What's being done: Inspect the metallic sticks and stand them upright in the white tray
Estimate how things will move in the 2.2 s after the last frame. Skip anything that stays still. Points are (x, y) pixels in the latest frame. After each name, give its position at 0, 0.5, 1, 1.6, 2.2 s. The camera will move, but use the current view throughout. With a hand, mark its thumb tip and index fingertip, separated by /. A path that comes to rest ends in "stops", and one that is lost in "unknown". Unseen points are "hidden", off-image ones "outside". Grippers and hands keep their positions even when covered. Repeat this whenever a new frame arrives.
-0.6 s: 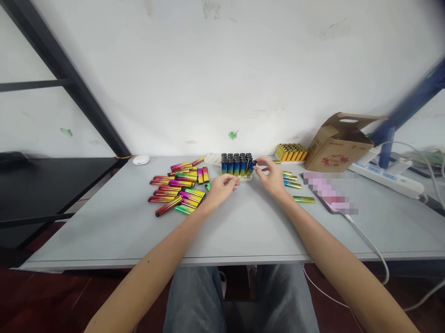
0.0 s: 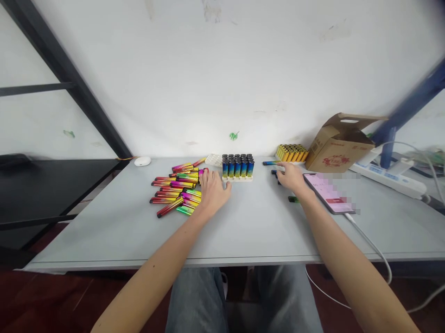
blue-gold metallic stick: (272, 164) (270, 163) (264, 175) (261, 182) (258, 183)
left hand: (227, 182)/(221, 177) (231, 185)/(226, 179) (231, 185)/(226, 179) (236, 189)/(231, 178) (236, 191)/(232, 181)
right hand: (278, 170)/(276, 164) (265, 169)/(266, 164) (269, 178)/(257, 175) (263, 185)/(254, 182) (257, 187)/(249, 184)

